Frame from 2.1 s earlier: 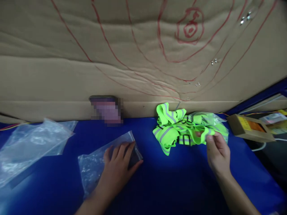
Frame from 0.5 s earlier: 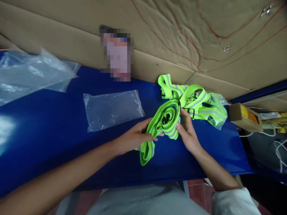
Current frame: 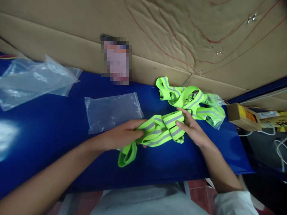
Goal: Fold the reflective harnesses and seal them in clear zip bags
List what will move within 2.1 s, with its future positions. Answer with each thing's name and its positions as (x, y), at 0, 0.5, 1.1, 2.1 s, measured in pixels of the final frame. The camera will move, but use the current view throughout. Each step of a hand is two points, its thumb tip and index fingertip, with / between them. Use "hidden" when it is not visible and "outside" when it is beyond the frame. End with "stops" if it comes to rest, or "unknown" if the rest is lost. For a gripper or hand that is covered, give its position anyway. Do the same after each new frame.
neon green reflective harness with black buckle: (157, 131) (144, 139) (143, 143) (139, 152)
left hand: (150, 137)/(156, 135) (135, 147)/(144, 127) (148, 146)/(162, 142) (160, 129)/(158, 125)
right hand: (175, 121)/(176, 109) (171, 132)/(167, 125) (162, 139)/(164, 125) (165, 138)/(164, 125)

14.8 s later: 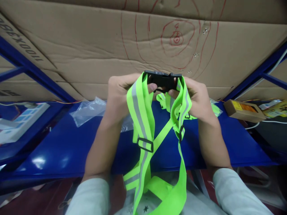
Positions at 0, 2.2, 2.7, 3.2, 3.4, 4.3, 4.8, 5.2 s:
neon green reflective harness with black buckle: (157, 131) (182, 102) (179, 115) (174, 114) (173, 117) (174, 122) (172, 118) (174, 120)

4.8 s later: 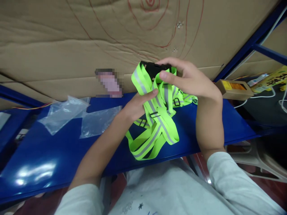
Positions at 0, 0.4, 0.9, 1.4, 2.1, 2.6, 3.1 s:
neon green reflective harness with black buckle: (155, 111) (159, 112) (154, 108) (147, 116) (134, 113) (147, 109) (154, 100)
left hand: (159, 86)/(165, 86) (168, 103)/(167, 94) (164, 106)/(165, 94) (146, 82)/(143, 72) (125, 72)/(121, 62) (160, 95)/(164, 81) (174, 99)/(169, 86)
right hand: (158, 76)/(153, 71) (158, 68)/(160, 71) (163, 57)/(165, 61) (145, 69)/(141, 72) (156, 59)/(139, 57) (151, 47)/(175, 75) (155, 48)/(169, 72)

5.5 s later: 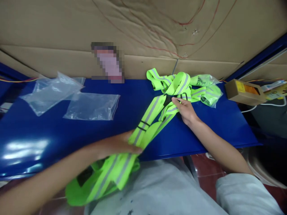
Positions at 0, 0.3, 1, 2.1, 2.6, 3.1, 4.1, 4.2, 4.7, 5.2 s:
neon green reflective harness with black buckle: (137, 137) (118, 126) (117, 121) (116, 123) (124, 118) (123, 121) (131, 116) (133, 115) (125, 118) (124, 117)
right hand: (171, 99)/(169, 101) (162, 109)/(167, 110) (168, 107)/(173, 109) (162, 111)/(165, 103) (166, 107)/(166, 99) (158, 108)/(158, 102) (164, 104)/(167, 100) (167, 104)/(169, 97) (158, 110)/(152, 100) (153, 111)/(148, 99)

